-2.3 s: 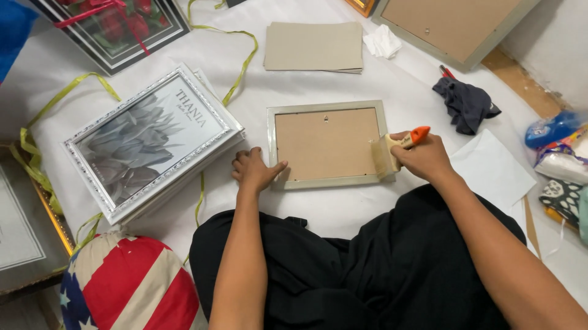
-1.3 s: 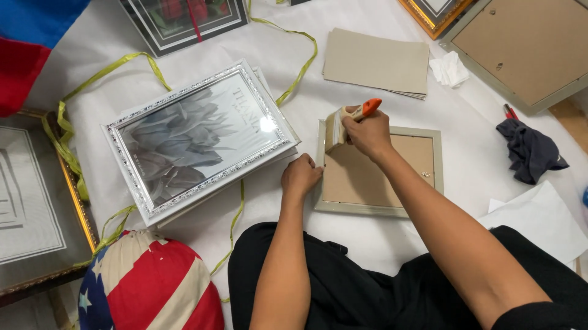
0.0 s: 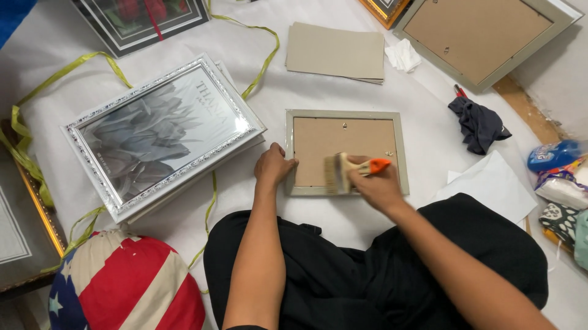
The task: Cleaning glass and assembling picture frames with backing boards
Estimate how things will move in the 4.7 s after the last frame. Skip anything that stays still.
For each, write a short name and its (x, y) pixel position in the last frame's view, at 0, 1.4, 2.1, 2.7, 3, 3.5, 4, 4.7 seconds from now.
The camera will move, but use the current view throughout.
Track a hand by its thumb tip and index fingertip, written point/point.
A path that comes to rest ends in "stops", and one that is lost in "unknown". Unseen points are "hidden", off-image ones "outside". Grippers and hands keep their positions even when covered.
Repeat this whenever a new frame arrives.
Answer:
paintbrush with orange-tipped handle: (352, 171) (402, 155) (343, 139) (314, 116) (331, 119) (394, 134) (467, 152) (407, 156)
left hand: (294, 160)/(283, 158) (291, 157)/(280, 157) (294, 161)/(282, 156) (294, 160)/(282, 157) (295, 159)/(281, 156) (297, 161)/(282, 158) (294, 164)/(282, 151) (309, 175)/(292, 152)
right hand: (350, 173)/(347, 159) (401, 155)/(402, 146) (344, 141)/(345, 132) (313, 121)/(313, 109) (333, 122)/(333, 112) (393, 135)/(394, 126) (453, 144)/(444, 150) (402, 167)/(396, 161)

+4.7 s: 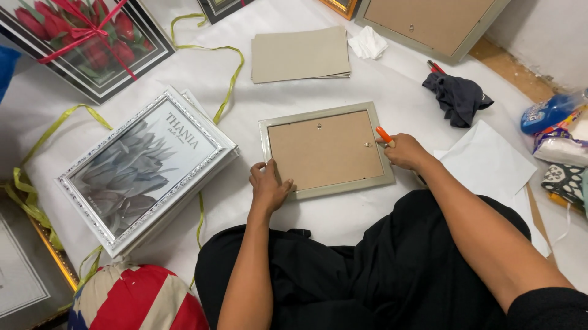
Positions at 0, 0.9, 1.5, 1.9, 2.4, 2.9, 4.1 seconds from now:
silver picture frame with brown backing: (326, 151) (328, 151) (322, 151) (324, 155) (324, 152) (327, 154) (378, 117)
paintbrush with orange-tipped handle: (389, 141) (393, 126) (328, 180) (415, 131) (413, 102) (408, 113) (408, 113)
left hand: (291, 182)/(273, 162) (291, 182)/(257, 161) (284, 188)/(248, 167) (284, 189)/(248, 168) (284, 185)/(248, 163) (287, 186)/(259, 161) (374, 129)/(335, 111)
right hand: (388, 153)/(383, 147) (385, 132)/(379, 129) (328, 177)/(326, 167) (416, 115)/(419, 119) (419, 113)/(411, 127) (368, 149)/(378, 150) (406, 122)/(392, 97)

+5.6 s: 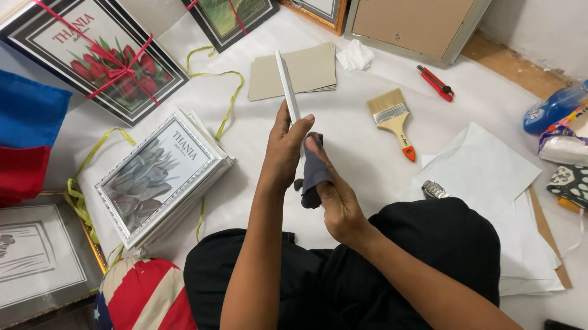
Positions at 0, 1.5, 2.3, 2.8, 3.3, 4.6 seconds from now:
silver picture frame with brown backing: (292, 108) (297, 117) (292, 116) (297, 120) (292, 130) (296, 135)
dark cloth with red print: (312, 172) (334, 191) (316, 163) (323, 163) (316, 163) (317, 159)
left hand: (314, 115)/(289, 97) (307, 120)/(288, 96) (305, 123)/(290, 100) (310, 128)/(291, 104) (310, 136)/(289, 107) (298, 143)/(283, 112)
right hand: (318, 167)/(297, 156) (329, 175)/(324, 179) (315, 139)/(309, 137) (322, 149)/(323, 144) (305, 151)/(310, 149) (322, 162)/(318, 151)

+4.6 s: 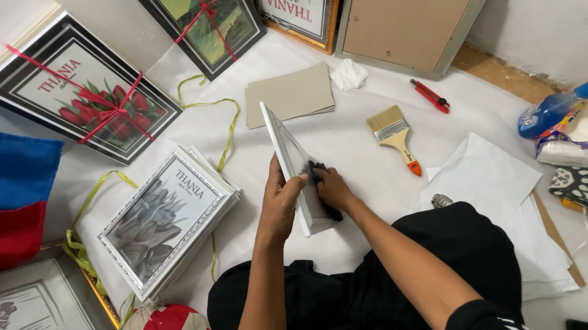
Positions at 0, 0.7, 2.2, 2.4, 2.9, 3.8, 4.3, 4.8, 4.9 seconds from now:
silver picture frame with brown backing: (299, 170) (304, 172) (306, 162) (307, 161) (317, 157) (376, 157) (362, 152) (318, 167) (310, 175)
dark cloth with red print: (322, 191) (402, 214) stops
left hand: (303, 179)/(281, 145) (301, 176)/(282, 144) (310, 171)/(287, 138) (312, 170)/(288, 138) (338, 161)/(302, 131) (323, 212)/(306, 208) (333, 211)/(315, 203) (257, 207)/(262, 218) (251, 209)/(256, 215)
right hand: (322, 183)/(315, 172) (375, 196)/(373, 179) (347, 199)/(344, 181) (345, 196)/(343, 179) (348, 150)/(330, 150) (421, 148)/(423, 141) (409, 132)/(419, 134) (381, 136)/(382, 142) (364, 144)/(368, 148)

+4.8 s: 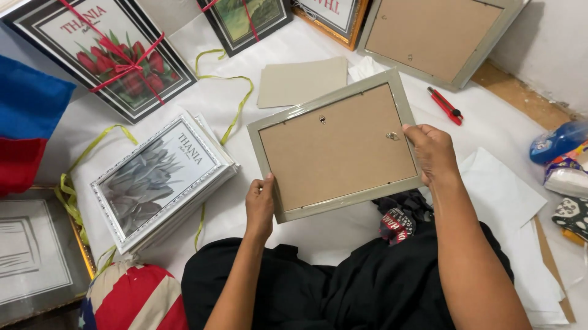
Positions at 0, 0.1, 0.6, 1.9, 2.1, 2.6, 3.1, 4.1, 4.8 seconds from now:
silver picture frame with brown backing: (337, 147) (328, 153) (325, 156) (324, 155) (319, 156) (322, 151) (320, 149) (302, 134) (160, 157)
left hand: (269, 175)/(272, 187) (263, 175)/(266, 183) (266, 170)/(270, 172) (271, 176)/(271, 169) (270, 175)/(270, 168) (269, 174)/(269, 166) (266, 172)/(266, 164) (228, 169)/(233, 151) (147, 205)/(158, 182)
right hand: (405, 128)/(405, 134) (387, 132)/(389, 138) (379, 140)/(383, 142) (375, 151)/(378, 142) (363, 149)/(383, 140) (370, 141)/(387, 148) (367, 148)/(384, 142) (370, 136)/(375, 140) (211, 147)/(211, 133)

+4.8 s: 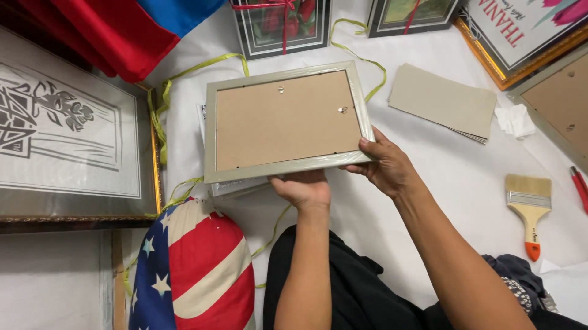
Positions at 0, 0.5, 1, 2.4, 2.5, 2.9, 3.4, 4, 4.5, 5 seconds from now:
silver picture frame with brown backing: (286, 122) (276, 128) (275, 129) (266, 129) stops
dark cloth with red print: (516, 282) (516, 282) (516, 282) (452, 228) (451, 231) (531, 209) (585, 248) stops
silver picture frame with brown backing: (560, 103) (560, 103) (560, 103) (560, 103) (560, 103) (560, 103) (560, 103) (560, 103) (560, 103) (556, 128)
left hand: (265, 169)/(278, 148) (277, 171)/(295, 156) (317, 167)/(304, 164) (443, 232)/(443, 226) (440, 229)/(443, 232) (444, 223)/(436, 215) (437, 250)/(421, 226) (469, 228)/(451, 200) (450, 232)/(441, 200) (447, 231)/(438, 199)
right hand: (364, 141)/(359, 123) (342, 136)/(342, 121) (346, 139)/(353, 129) (485, 247)/(481, 219) (475, 248)/(468, 219) (543, 220)/(557, 215) (495, 249)/(509, 232) (480, 245)/(480, 228) outside outside

